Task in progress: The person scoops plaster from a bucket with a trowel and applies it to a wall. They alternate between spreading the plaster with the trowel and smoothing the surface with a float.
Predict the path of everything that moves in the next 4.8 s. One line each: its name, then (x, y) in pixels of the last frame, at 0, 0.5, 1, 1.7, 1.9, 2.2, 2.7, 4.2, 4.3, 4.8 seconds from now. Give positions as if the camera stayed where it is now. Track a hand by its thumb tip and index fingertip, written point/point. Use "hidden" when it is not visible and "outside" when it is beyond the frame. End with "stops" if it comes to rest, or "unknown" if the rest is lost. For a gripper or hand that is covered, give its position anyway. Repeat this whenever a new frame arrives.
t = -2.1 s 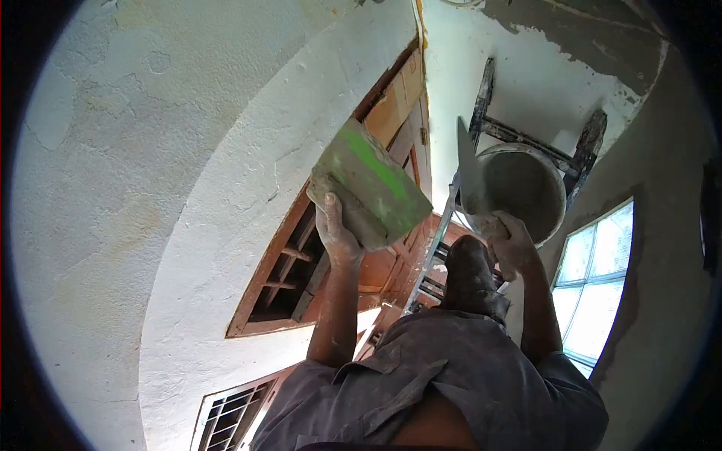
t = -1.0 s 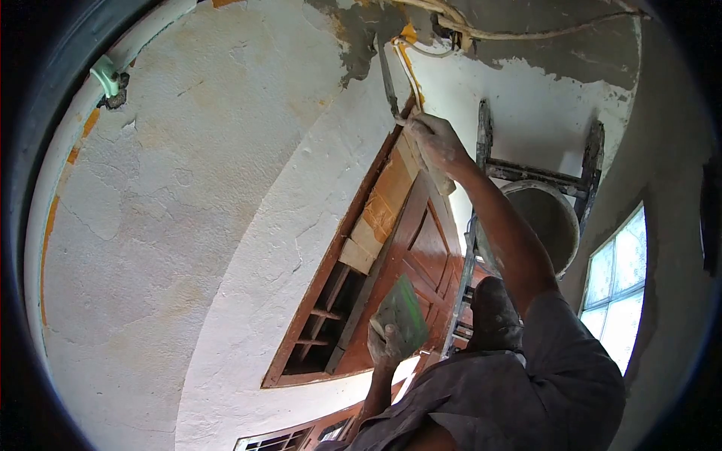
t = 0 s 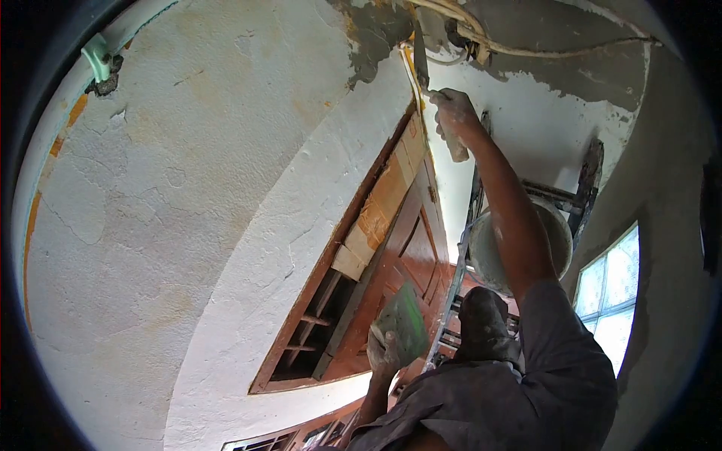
pointed steel trowel: (421, 65) (406, 57) (374, 88) (308, 184) (398, 144) (386, 112) (366, 112) (342, 141) (342, 159) (365, 108)
green plastering float: (402, 326) (401, 327) (410, 324) (409, 332) (405, 329) (400, 336) (411, 207) (418, 119) (417, 120) (421, 126)
left hand: (391, 332)/(384, 320) (392, 330)/(385, 321) (394, 328)/(389, 318) (385, 335)/(384, 323) (374, 333)/(379, 321) (367, 335)/(374, 322) (388, 233)/(392, 221) (421, 140)/(398, 123) (422, 141)/(398, 123) (417, 143)/(403, 135)
right hand: (432, 95)/(429, 102) (426, 93)/(426, 103) (402, 136)/(401, 137) (368, 221)/(369, 219) (397, 186)/(382, 196) (361, 158)/(343, 160) (339, 155)/(324, 158) (343, 191)/(321, 207) (350, 218)/(328, 232) (371, 152)/(352, 170)

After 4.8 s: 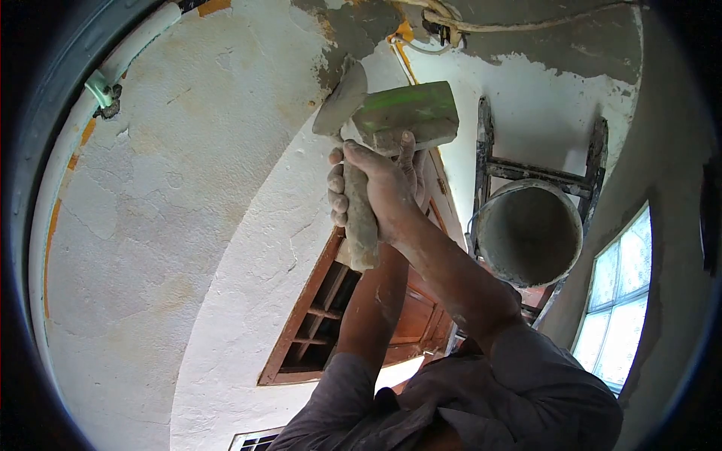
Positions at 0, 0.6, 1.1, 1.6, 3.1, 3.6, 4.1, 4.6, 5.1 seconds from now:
pointed steel trowel: (341, 104) (393, 157) (449, 236) (481, 232) (402, 62) (326, 97) (398, 85) (398, 41) (367, 71)
green plastering float: (408, 116) (430, 133) (406, 252) (386, 189) (417, 289) (425, 288) (423, 299) (415, 309) (423, 306)
left hand: (404, 133)/(394, 127) (408, 165)/(392, 149) (369, 214)/(391, 207) (343, 198)/(352, 184) (387, 284)/(388, 277) (396, 283)/(398, 278) (388, 295)/(395, 289) (381, 307)/(388, 302) (389, 302)/(396, 298)
right hand: (350, 145)/(335, 163) (417, 204)/(401, 214) (492, 256)/(479, 268) (497, 281)/(489, 287) (412, 93)/(411, 88) (370, 137)/(359, 123) (402, 112)/(386, 114) (413, 50)/(398, 54) (384, 86)/(362, 93)

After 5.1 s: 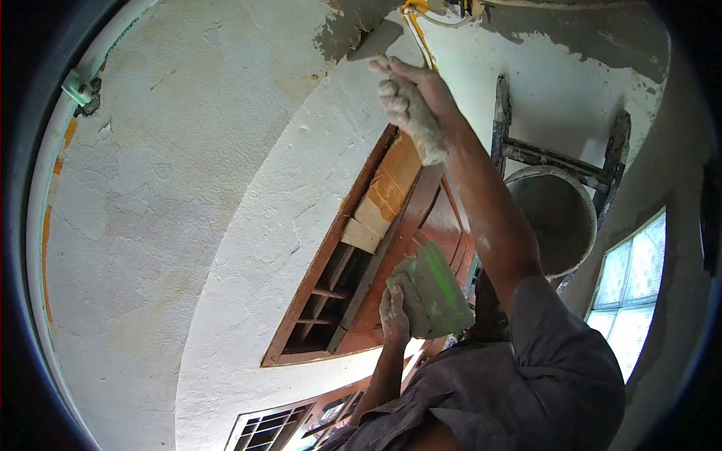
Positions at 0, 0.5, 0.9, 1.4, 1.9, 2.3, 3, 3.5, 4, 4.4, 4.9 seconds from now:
pointed steel trowel: (377, 42) (311, 179) (385, 93) (387, 200) (515, 264) (554, 244) (542, 247) (521, 269) (523, 275) (548, 234) (506, 256)
green plastering float: (430, 292) (442, 314) (435, 292) (428, 288) (425, 250) (487, 269) (490, 261) (473, 268) (466, 259) (465, 257) (466, 281)
left hand: (396, 287)/(403, 282) (398, 286)/(406, 278) (395, 287)/(407, 279) (386, 285)/(401, 275) (381, 242)/(400, 233) (457, 251)/(470, 246) (469, 232)/(479, 237) (465, 230)/(470, 234) (443, 231)/(454, 234) (430, 233)/(448, 232) (443, 242)/(460, 245)
right hand: (395, 59)/(372, 65) (352, 218)/(333, 235) (387, 144)/(379, 139) (431, 245)/(436, 242) (538, 293)/(541, 293) (553, 295)/(552, 293) (550, 290)/(554, 279) (550, 292)/(551, 283) (541, 307)/(544, 296) (556, 283)/(553, 276) (536, 300)/(518, 306)

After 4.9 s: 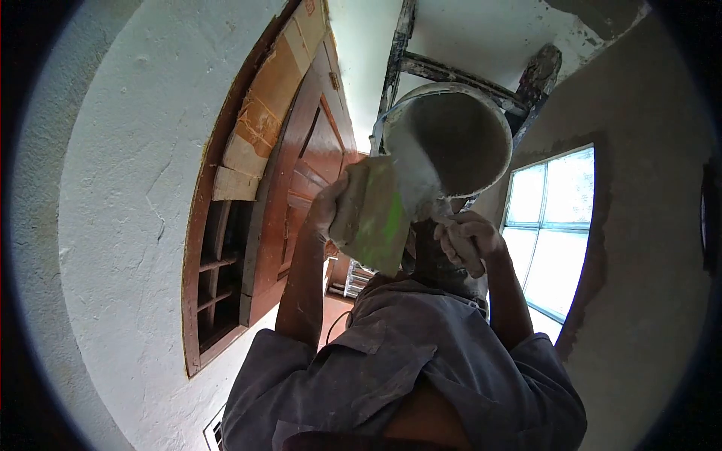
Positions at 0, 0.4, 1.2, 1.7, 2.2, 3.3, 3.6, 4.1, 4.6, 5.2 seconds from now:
pointed steel trowel: (420, 183) (441, 207) (471, 184) (471, 204) (482, 205) (535, 222) (516, 211) (511, 191) (456, 206) (385, 211)
green plastering float: (371, 214) (338, 173) (396, 87) (461, 44) (448, 70) (448, 71) (447, 69) (430, 65) stops
gray plaster bucket: (448, 141) (448, 141) (448, 141) (448, 141) (448, 141) (441, 208) (414, 222) (402, 218) (381, 206) (383, 203)
left hand: (337, 173)/(357, 173) (295, 157)/(312, 153) (358, 80)/(360, 66) (443, 46)/(444, 32) (425, 75)/(434, 50) (431, 78)/(436, 53) (424, 74)/(431, 51) (376, 154)/(367, 134) (330, 190)/(324, 190) (349, 179)/(342, 173)
right hand: (465, 231)/(442, 237) (450, 244)/(451, 238) (457, 225)/(452, 233) (461, 244)/(456, 253) (461, 250)/(459, 255) (486, 253)/(487, 254) (470, 256)/(471, 256) (469, 244)/(473, 242) (465, 211)/(467, 209) (409, 226)/(408, 218)

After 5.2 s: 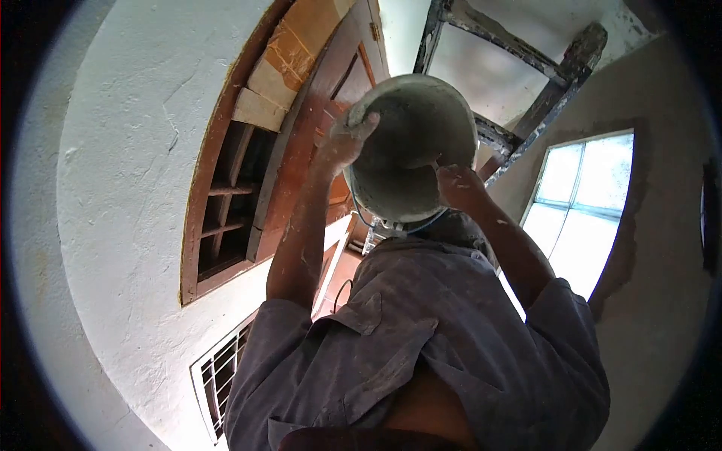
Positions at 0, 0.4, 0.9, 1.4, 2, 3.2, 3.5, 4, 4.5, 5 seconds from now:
pointed steel trowel: (413, 161) (396, 170) (416, 153) (408, 136) (420, 143) (407, 215) (399, 167) (405, 213) (445, 149) (467, 159)
gray plaster bucket: (411, 149) (409, 150) (402, 154) (408, 158) (403, 159) (412, 165) (399, 162) (412, 158) (390, 164) (381, 164)
left hand: (377, 114)/(372, 111) (377, 119)/(372, 115) (365, 129)/(362, 125) (377, 136)/(366, 120) (383, 141)/(364, 117) (402, 177)/(387, 142) (368, 155)/(356, 137) (402, 181)/(395, 150) (350, 131)/(351, 122) (344, 134)/(345, 120)
right hand: (435, 181)/(436, 173) (418, 188)/(413, 177) (445, 170)/(445, 165) (448, 169)/(447, 157) (442, 165)/(440, 152) (428, 200)/(432, 212) (428, 191)/(429, 195) (421, 195)/(426, 204) (482, 177)/(482, 160) (488, 181)/(488, 166)

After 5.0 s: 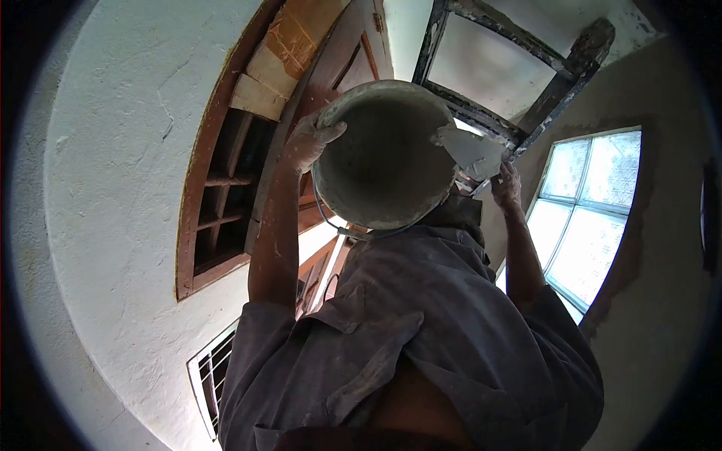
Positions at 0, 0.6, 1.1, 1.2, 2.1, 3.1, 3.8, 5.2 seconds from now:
pointed steel trowel: (472, 152) (457, 168) (460, 129) (453, 128) (461, 169) (400, 127) (441, 145) (414, 158)
gray plaster bucket: (385, 154) (385, 143) (389, 153) (388, 151) (392, 148) (394, 149) (405, 149) (397, 147)
left hand: (347, 123)/(347, 109) (340, 107)/(337, 103) (355, 127)/(349, 113) (351, 122)/(346, 112) (352, 112)/(343, 107) (377, 98)/(367, 94) (407, 101)/(387, 93) (367, 107)/(358, 102)
right hand: (493, 174)/(493, 159) (488, 200)/(492, 192) (501, 139)/(505, 128) (498, 141)/(502, 129) (500, 178)/(501, 165) (454, 122)/(449, 105) (455, 141)/(465, 134) (456, 158)/(456, 151)

